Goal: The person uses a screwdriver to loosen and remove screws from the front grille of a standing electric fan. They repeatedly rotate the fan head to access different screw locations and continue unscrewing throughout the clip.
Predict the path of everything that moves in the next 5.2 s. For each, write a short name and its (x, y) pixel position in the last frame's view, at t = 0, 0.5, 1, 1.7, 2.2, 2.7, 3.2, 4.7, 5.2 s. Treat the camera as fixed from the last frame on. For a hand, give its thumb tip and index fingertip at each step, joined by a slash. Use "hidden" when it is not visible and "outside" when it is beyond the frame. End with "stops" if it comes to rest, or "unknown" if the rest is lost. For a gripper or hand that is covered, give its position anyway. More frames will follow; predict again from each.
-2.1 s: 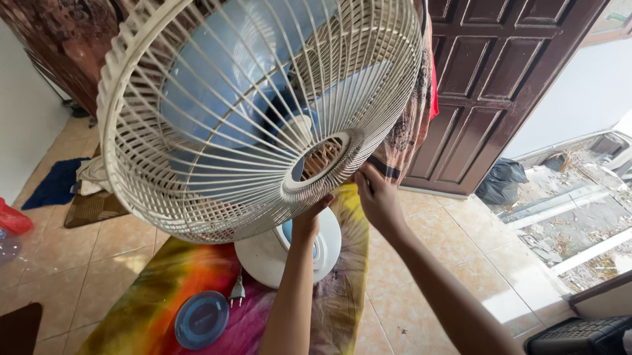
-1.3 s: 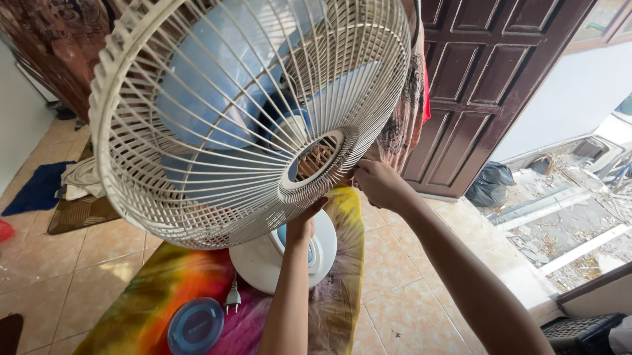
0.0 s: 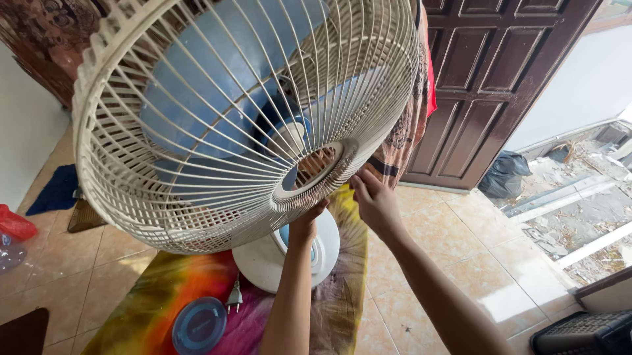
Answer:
white electric fan with blue blades: (288, 140) (285, 133) (279, 120) (271, 122) (269, 112) (270, 125) (272, 123) (281, 129) (282, 125)
black-handled screwdriver: (357, 177) (378, 185) (375, 206) (374, 217) (364, 168) (355, 164) (360, 163) (377, 168) (377, 156)
left hand: (326, 202)/(309, 177) (323, 198)/(298, 162) (335, 189)/(322, 164) (341, 200)/(309, 182) (298, 170)/(306, 153) (293, 163)/(300, 143) (293, 165)/(300, 142) (286, 169)/(300, 138) (288, 168)/(302, 139)
right hand: (355, 176)/(352, 178) (379, 192)/(372, 183) (378, 208)/(363, 206) (377, 224)/(365, 221) (361, 173)/(357, 160) (354, 164)/(355, 158) (355, 165)/(354, 152) (373, 170)/(378, 163) (375, 158)/(381, 150)

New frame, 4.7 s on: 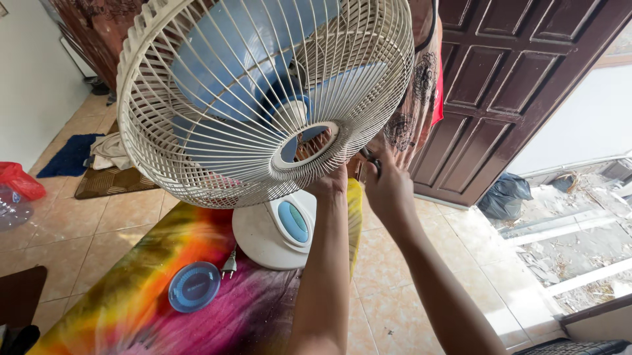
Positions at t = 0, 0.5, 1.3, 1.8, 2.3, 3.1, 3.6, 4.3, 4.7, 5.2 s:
white electric fan with blue blades: (289, 116) (291, 113) (301, 117) (295, 123) (255, 82) (269, 104) (253, 106) (242, 97) (250, 109) (247, 104)
black-handled screwdriver: (372, 161) (374, 150) (370, 154) (371, 156) (358, 177) (148, 249) (121, 244) (126, 246) (130, 263) (134, 256)
left hand: (290, 154)/(306, 127) (291, 154)/(308, 129) (295, 157)/(307, 130) (298, 154)/(309, 135) (254, 171)/(259, 159) outside/(6, 96) (77, 175)/(44, 82) (94, 183)/(51, 100) (84, 191)/(53, 106) (84, 188)/(55, 111)
right hand: (368, 163)/(374, 156) (371, 151)/(379, 145) (365, 151)/(369, 147) (373, 159)/(374, 152) (354, 180)/(359, 173) (143, 262)/(148, 257) (115, 252)/(130, 241) (121, 259)/(127, 239) (126, 267)/(129, 247) (128, 268)/(132, 248)

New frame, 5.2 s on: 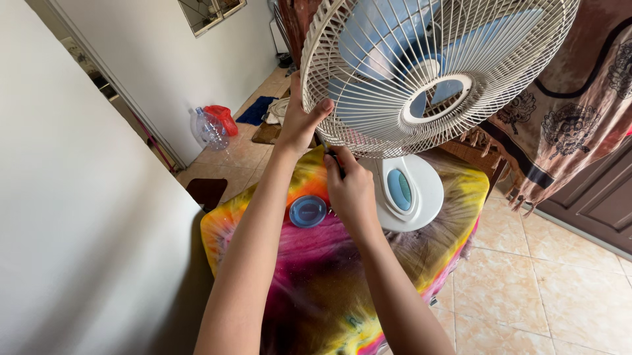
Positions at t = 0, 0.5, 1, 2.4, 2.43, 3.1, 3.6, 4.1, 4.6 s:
white electric fan with blue blades: (426, 72) (426, 74) (429, 80) (433, 77) (431, 82) (437, 78) stops
black-handled screwdriver: (332, 154) (338, 156) (330, 160) (334, 173) (334, 176) (337, 152) (330, 154) (324, 155) (335, 143)
left hand: (330, 105)/(316, 68) (328, 109)/(315, 68) (331, 115)/(312, 76) (335, 105)/(313, 76) (336, 106)/(314, 76) (305, 67)/(310, 48) (292, 71)/(295, 62) (296, 68)/(290, 58) (294, 59)/(306, 53)
right hand: (329, 158)/(330, 151) (333, 158)/(333, 153) (329, 162)/(331, 158) (328, 178)/(338, 164) (329, 180)/(337, 167) (333, 152)/(341, 153) (326, 155)/(331, 153) (321, 167)/(330, 152) (329, 149)/(336, 141)

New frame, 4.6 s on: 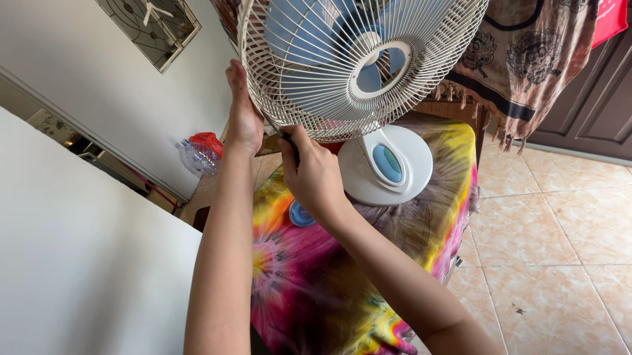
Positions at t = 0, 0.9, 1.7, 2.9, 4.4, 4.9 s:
black-handled screwdriver: (285, 137) (283, 142) (278, 148) (289, 132) (283, 129) (272, 131)
left hand: (229, 71)/(244, 60) (237, 77)/(251, 73) (254, 84)/(256, 81) (240, 77)/(247, 63) (219, 55)/(253, 38) (231, 72)/(251, 54)
right hand: (281, 143)/(286, 134) (277, 140)/(283, 138) (279, 160)/(283, 136) (279, 131)/(284, 125) (270, 125)/(278, 121) (270, 135)/(279, 132)

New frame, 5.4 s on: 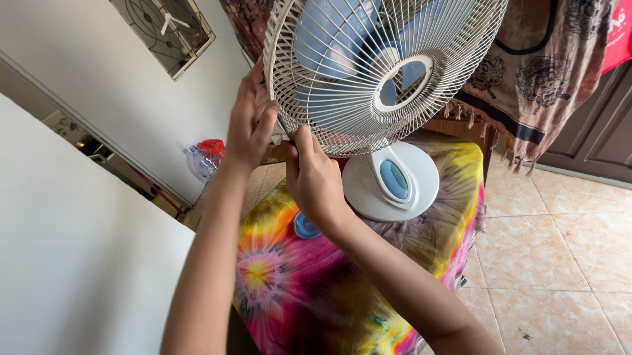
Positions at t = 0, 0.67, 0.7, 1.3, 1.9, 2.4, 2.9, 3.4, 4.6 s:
black-handled screwdriver: (291, 142) (298, 165) (299, 167) (306, 155) (303, 147) (303, 163) (304, 171) (301, 163) (307, 140)
left hand: (269, 94)/(265, 60) (267, 86)/(264, 58) (267, 89)/(265, 60) (287, 116)/(270, 61) (297, 98)/(274, 56) (295, 98)/(272, 70) (301, 98)/(276, 70) (291, 95)/(273, 70) (237, 82)/(275, 61)
right hand: (290, 148)/(296, 142) (293, 171)/(300, 161) (293, 171)/(300, 163) (303, 161)/(306, 148) (297, 150)/(310, 145) (296, 165)/(306, 156) (301, 151)/(295, 166) (301, 162)/(300, 176) (292, 136)/(297, 129)

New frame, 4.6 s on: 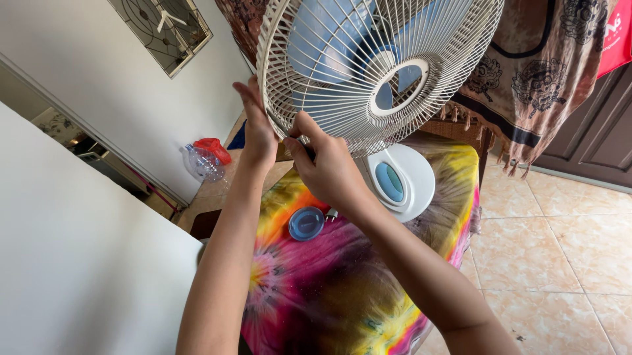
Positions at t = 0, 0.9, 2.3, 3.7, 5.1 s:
black-handled screwdriver: (304, 147) (280, 151) (305, 113) (311, 103) (400, 172)
left hand: (233, 88)/(272, 67) (228, 91)/(271, 70) (261, 88)/(261, 55) (267, 69)/(267, 39) (393, 158)/(402, 153)
right hand: (288, 142)/(294, 136) (285, 156)/(279, 145) (297, 121)/(310, 109) (313, 106)/(323, 104) (416, 176)/(407, 171)

